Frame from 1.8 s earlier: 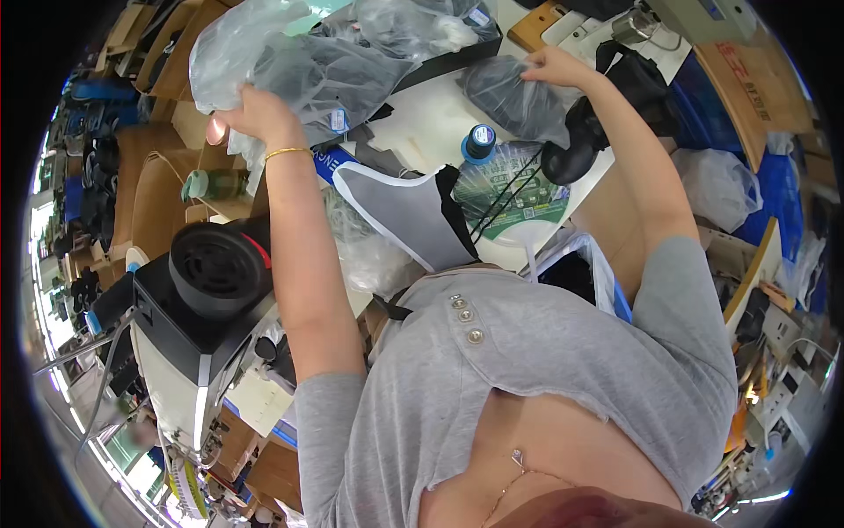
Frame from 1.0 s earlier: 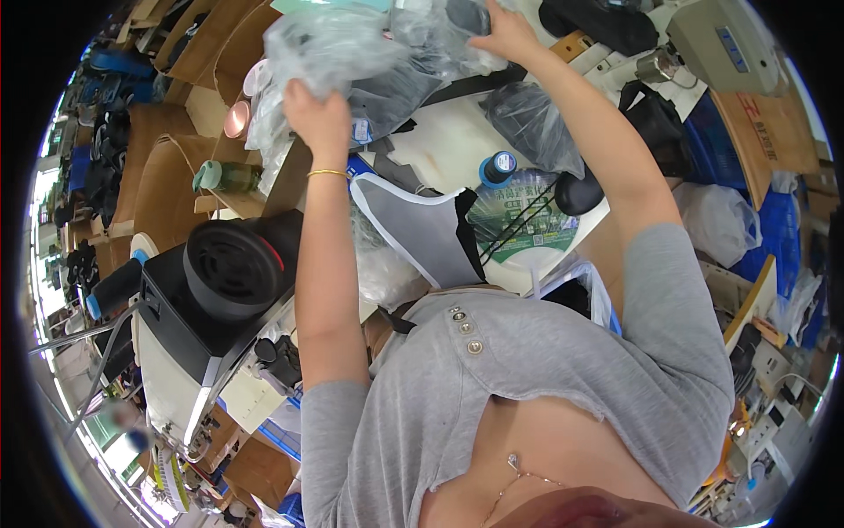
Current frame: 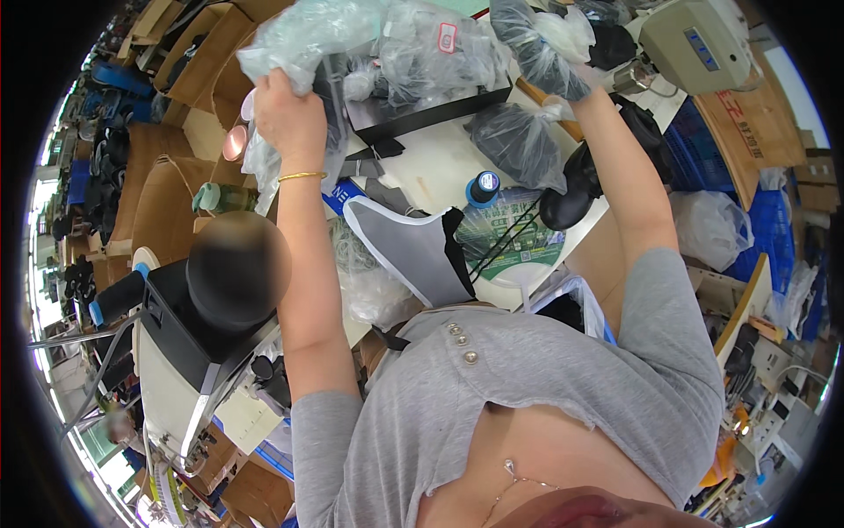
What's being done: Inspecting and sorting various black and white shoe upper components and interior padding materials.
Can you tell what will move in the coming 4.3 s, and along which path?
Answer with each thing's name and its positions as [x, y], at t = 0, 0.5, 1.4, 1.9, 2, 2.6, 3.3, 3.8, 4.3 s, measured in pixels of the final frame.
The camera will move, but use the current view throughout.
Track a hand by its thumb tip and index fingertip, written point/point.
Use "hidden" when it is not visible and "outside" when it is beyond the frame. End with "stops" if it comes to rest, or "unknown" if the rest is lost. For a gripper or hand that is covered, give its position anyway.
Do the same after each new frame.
clear plastic bag of pale pieces: [314, 36] [328, 86] stops
clear bag of dark pieces with blue label: [301, 139] [267, 132] [270, 132] [272, 139] stops
small bag of dark pieces with white knot: [543, 48] [484, 44] [412, 77] stops
clear bag with large red label: [438, 57] [438, 57] [449, 23] [508, 33] [499, 55] [435, 178] [449, 162] [454, 161] [418, 154]
blue thread spool: [483, 187] [483, 187] [483, 187] [483, 187] [483, 187] [495, 190] [510, 193] hidden hidden
left hand: [302, 91]/[291, 81] [315, 153]/[298, 139] [335, 106]/[321, 102] [416, 106]/[396, 86] [415, 106]/[416, 91] [432, 139]/[419, 134] [422, 196]/[419, 172] [487, 226]/[479, 215] [476, 178]/[469, 156]
right hand: [547, 32]/[530, 31] [496, 31]/[485, 28] [475, 8]/[478, 5] [545, 16]/[547, 18] [522, 48]/[517, 35] [434, 139]/[396, 124] [509, 197]/[516, 167] [463, 160]/[458, 154] [426, 151]/[428, 145]

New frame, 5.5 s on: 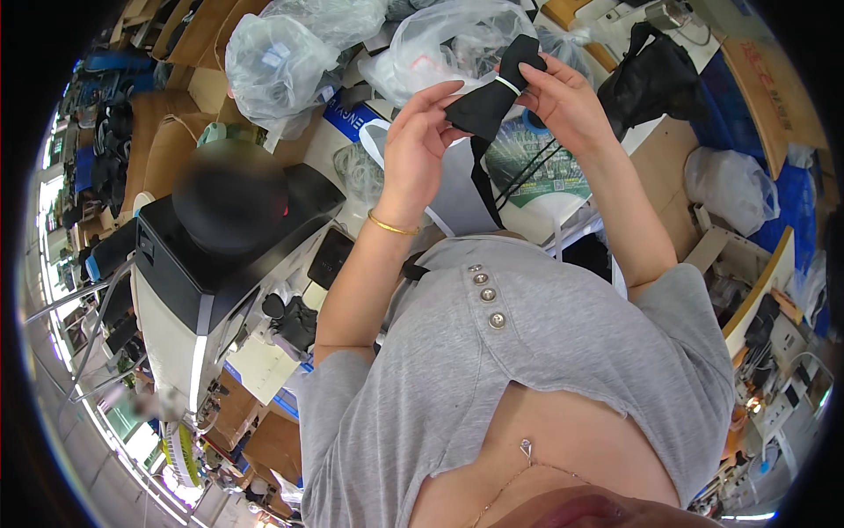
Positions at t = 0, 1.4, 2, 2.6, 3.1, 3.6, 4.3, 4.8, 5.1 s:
clear bag with large red label: [448, 50] [448, 50] [448, 50] [448, 50] [448, 50] [474, 72] [461, 65] [441, 105] [441, 105]
bundle of black pieces with white band: [496, 92] [461, 169] [463, 166] [473, 164] [480, 155] [535, 162] stops
clear bag with small red label: hidden hidden hidden hidden hidden hidden outside [485, 45] [489, 68]
left hand: [439, 108]/[459, 83] [455, 161]/[447, 168] [452, 162]/[447, 153] [472, 183]/[471, 153] [477, 177]/[473, 153] [462, 96]/[477, 68] [436, 87]/[435, 84] [344, 23]/[408, 24] [427, 41]/[436, 36]
right hand: [528, 67]/[511, 54] [478, 187]/[478, 164] [475, 189]/[473, 168] [483, 176]/[488, 166] [483, 175]/[493, 163] [522, 110]/[528, 101] outside [543, 5]/outside [554, 40]/[551, 43]

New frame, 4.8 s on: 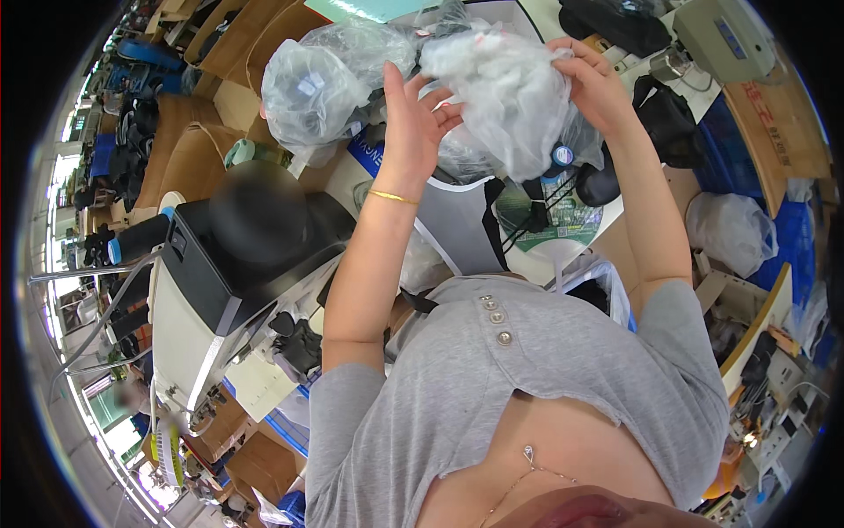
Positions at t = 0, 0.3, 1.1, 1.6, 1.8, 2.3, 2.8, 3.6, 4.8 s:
clear bag with small red label: [504, 99] [506, 122] [560, 143] [504, 135] [479, 123] [480, 123] [479, 132] [480, 134] [476, 126]
left hand: [385, 67]/[438, 73] [456, 94]/[462, 88] [481, 150]/[435, 104] [488, 129]/[468, 113] [473, 126]/[445, 112] [493, 149]/[447, 111] [501, 160]/[465, 111] [490, 148]/[464, 110] [482, 130]/[451, 110]
right hand: [557, 64]/[544, 51] [564, 98]/[561, 101] [558, 88]/[570, 99] [556, 81]/[547, 62] [522, 139]/[527, 125] [520, 137]/[520, 125] [518, 127]/[516, 121] [517, 123]/[512, 120] [509, 128]/[502, 121]

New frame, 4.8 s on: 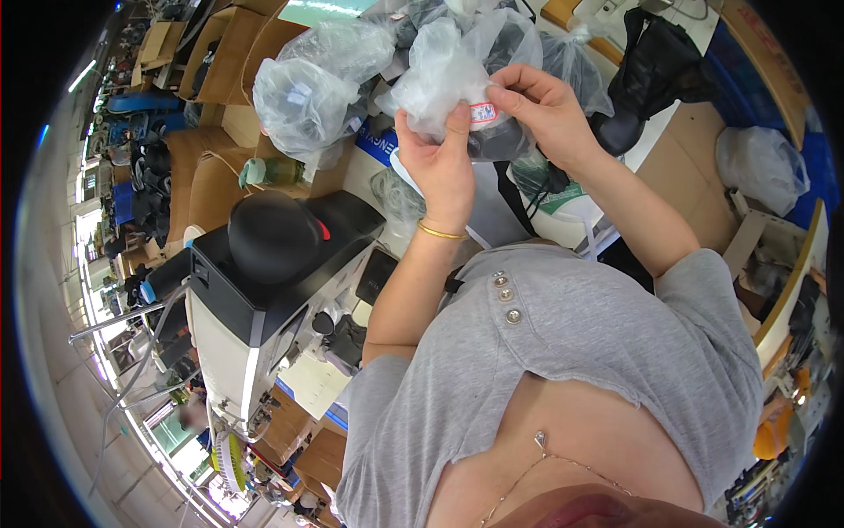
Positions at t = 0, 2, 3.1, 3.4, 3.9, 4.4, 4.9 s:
clear bag with small red label: [459, 99] [460, 94] [462, 96] [474, 101] [468, 95] [482, 86] [557, 137]
left hand: [463, 102]/[430, 89] [435, 95]/[411, 87] [423, 105]/[395, 87] [428, 113]/[389, 107] [415, 100]/[415, 96] [382, 122]/[376, 118] [521, 183]/[516, 147]
right hand: [494, 94]/[486, 88] [489, 112]/[505, 97] [527, 109]/[527, 78] [557, 69]/[550, 51] [570, 60]/[574, 41] [569, 76]/[557, 51] [563, 205]/[546, 174]

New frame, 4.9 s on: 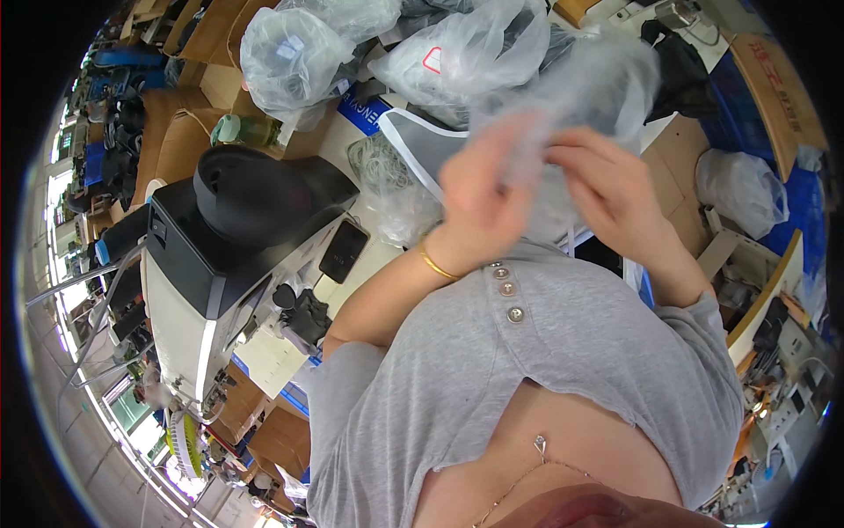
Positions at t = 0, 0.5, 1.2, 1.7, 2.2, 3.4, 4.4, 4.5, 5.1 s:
clear bag with small red label: [574, 119] [582, 180] [590, 194] [568, 190] [564, 189] [576, 208] [559, 202] [558, 200] [564, 185]
stack of black padding pieces: hidden hidden hidden [504, 141] [495, 138] [536, 186] [608, 216] [618, 205] [657, 200]
left hand: [531, 159]/[534, 120] [644, 267]/[673, 242] [494, 177]/[487, 165] [501, 136]/[510, 128] [483, 135]/[498, 123] [504, 152]/[522, 151] [459, 180]/[462, 158] [455, 185]/[455, 159] [522, 196]/[529, 177]
right hand: [565, 189]/[554, 155] [533, 142]/[544, 118] [552, 151]/[556, 137] [561, 179]/[559, 129] [553, 167]/[549, 148] [545, 180]/[542, 168] [620, 230]/[606, 214] [620, 211]/[610, 188] [641, 189]/[634, 175]

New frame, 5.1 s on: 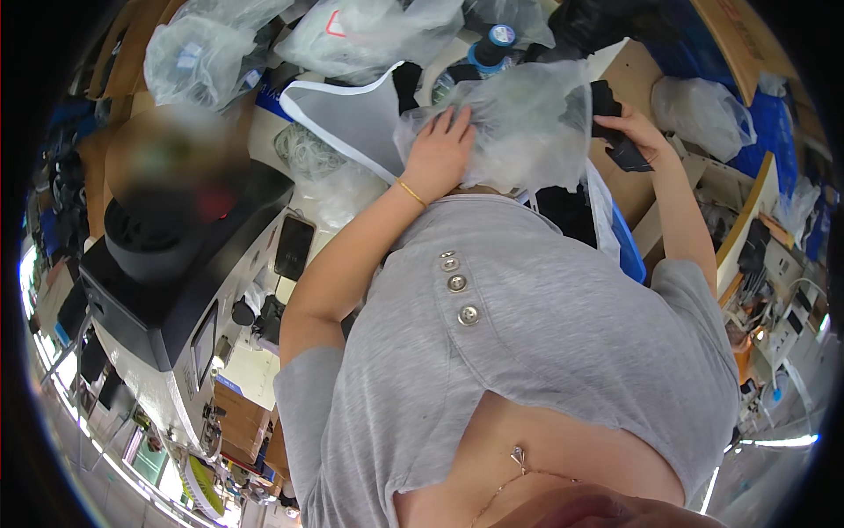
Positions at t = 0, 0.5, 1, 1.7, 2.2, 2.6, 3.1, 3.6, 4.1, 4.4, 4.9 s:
clear bag with small red label: [508, 129] [493, 145] [525, 132] stops
stack of black padding pieces: [617, 129] [529, 119] [476, 119] stops
grey shoe upper with white trim and black lining: [356, 119] [356, 119] [343, 113] [338, 160] [391, 163] [393, 155] [372, 145] [372, 144] [372, 147] [377, 153] [369, 150]
single black padding piece: hidden hidden hidden hidden hidden hidden [472, 99] [464, 85] [396, 107] [382, 113] [349, 108]
left hand: [465, 150]/[469, 128] [467, 155]/[479, 141] [394, 95]/[368, 76] [275, 88]/[272, 82] [392, 83]/[363, 66] [381, 114]/[359, 91] [337, 104]/[333, 101] [327, 102]/[325, 97] [327, 102]/[328, 96] [327, 112]/[317, 97] [313, 112]/[295, 68]
right hand: [596, 120]/[587, 107] [517, 111]/[509, 92] [469, 111]/[470, 100] [476, 122]/[479, 89] [513, 95]/[514, 70] [486, 84]/[487, 67] [484, 76]/[483, 69] [481, 62]/[470, 52] [395, 90]/[386, 89] [403, 94]/[404, 90] [369, 88]/[370, 88]

